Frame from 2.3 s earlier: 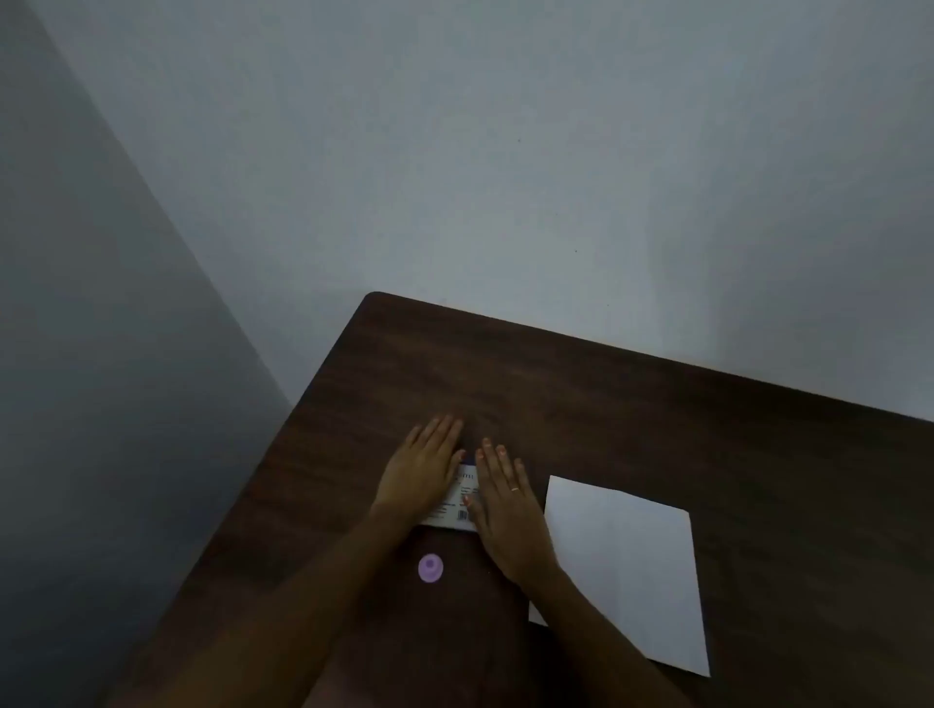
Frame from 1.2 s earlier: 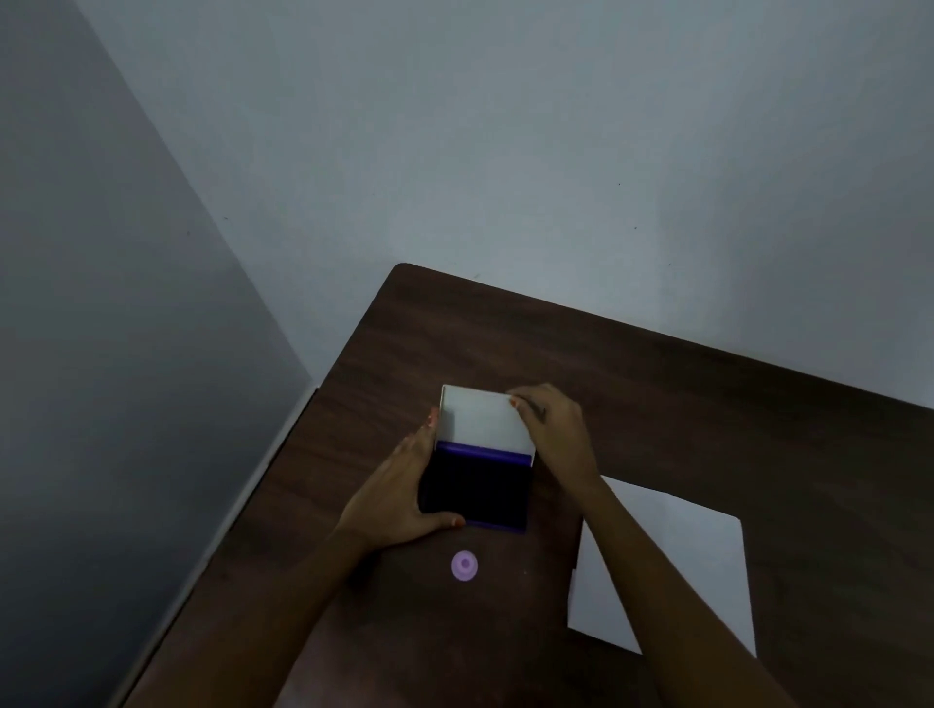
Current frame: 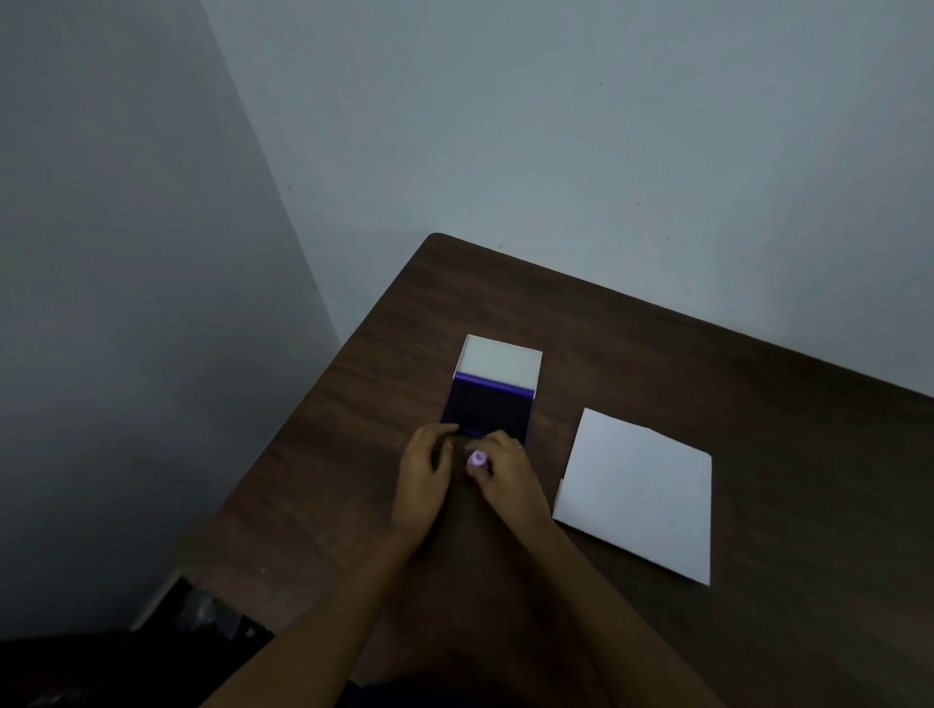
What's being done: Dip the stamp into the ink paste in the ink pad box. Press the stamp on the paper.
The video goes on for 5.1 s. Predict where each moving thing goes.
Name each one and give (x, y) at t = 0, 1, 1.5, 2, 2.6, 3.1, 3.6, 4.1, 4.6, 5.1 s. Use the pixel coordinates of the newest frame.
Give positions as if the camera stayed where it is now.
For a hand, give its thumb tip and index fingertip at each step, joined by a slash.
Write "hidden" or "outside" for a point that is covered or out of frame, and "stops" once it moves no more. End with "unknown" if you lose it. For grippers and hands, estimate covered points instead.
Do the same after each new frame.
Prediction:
small lilac stamp: (477, 460) (557, 412) (507, 399) (475, 395) (513, 381) (605, 402) (663, 406) (611, 421) (599, 420) (597, 420)
left hand: (450, 446)/(455, 427) (484, 473)/(493, 448) (475, 431)/(446, 374) (469, 429)/(445, 378) (472, 424)/(445, 376) (466, 409)/(471, 384) (637, 489)/(609, 451) (637, 505)/(606, 466) (630, 524)/(609, 470) (627, 559)/(604, 487)
right hand: (468, 455)/(465, 448) (562, 431)/(541, 402) (500, 395)/(505, 391) (470, 393)/(476, 384) (515, 375)/(511, 376) (604, 399)/(596, 396) (668, 403)/(663, 401) (610, 410)/(613, 411) (598, 409)/(598, 414) (592, 411)/(598, 411)

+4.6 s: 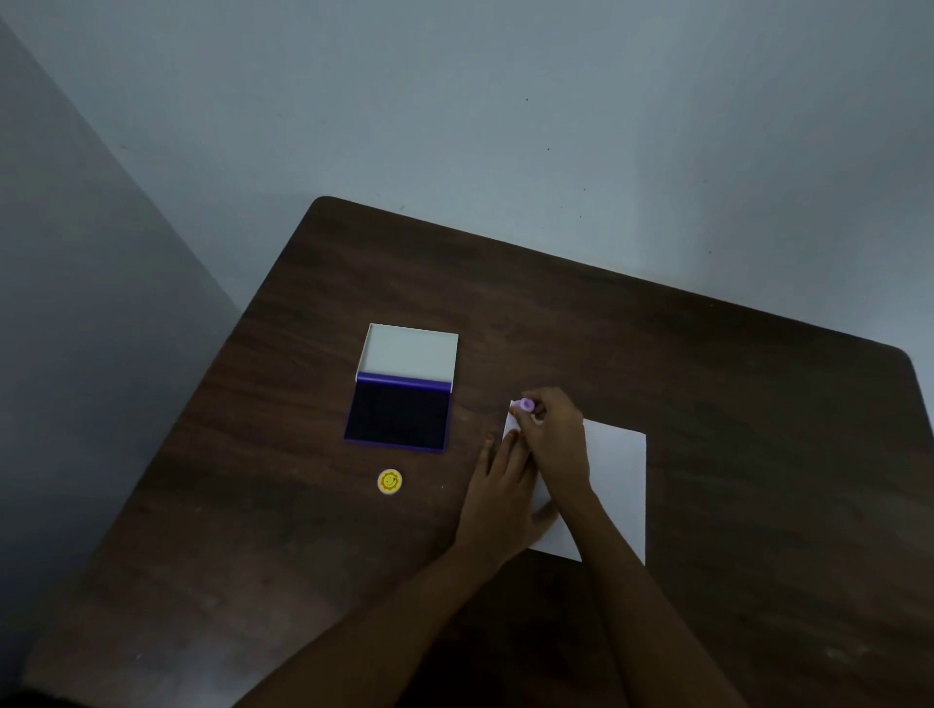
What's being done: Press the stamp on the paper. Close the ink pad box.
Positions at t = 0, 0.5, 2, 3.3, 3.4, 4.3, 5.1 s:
small lilac stamp: (524, 407) (522, 407) (585, 395) (428, 461) (430, 455) (424, 460) (379, 488)
round stamp cap with yellow smiley: (390, 480) (390, 480) (390, 480) (387, 479) (392, 473) (411, 465) hidden
left hand: (562, 516)/(538, 459) (562, 552)/(535, 477) (548, 455)/(523, 433) (384, 469)/(393, 464) (391, 466)/(401, 465) (426, 460)/(425, 470) (320, 445)/(337, 440)
right hand: (521, 398)/(523, 401) (515, 402)/(522, 398) (592, 390)/(584, 388) (430, 472)/(431, 459) (438, 467)/(438, 450) (410, 461)/(426, 446) (365, 492)/(374, 466)

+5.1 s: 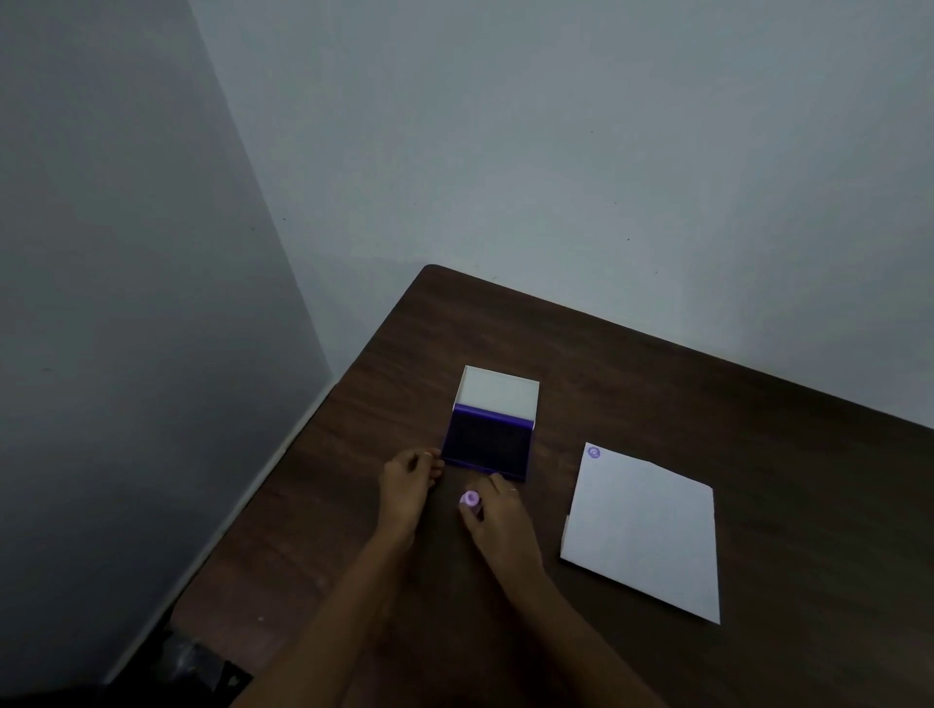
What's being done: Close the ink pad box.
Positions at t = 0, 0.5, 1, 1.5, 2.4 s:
ink pad box with white hinged lid: (493, 420) (499, 416) (500, 416) (502, 414) (493, 440)
left hand: (425, 455)/(439, 454) (461, 388)/(450, 373) (482, 360)/(467, 355) (469, 363)/(465, 350) (436, 468)/(452, 436)
right hand: (459, 501)/(465, 482) (537, 400)/(545, 392) (529, 380)/(548, 372) (545, 391)/(557, 365) (520, 485)/(513, 450)

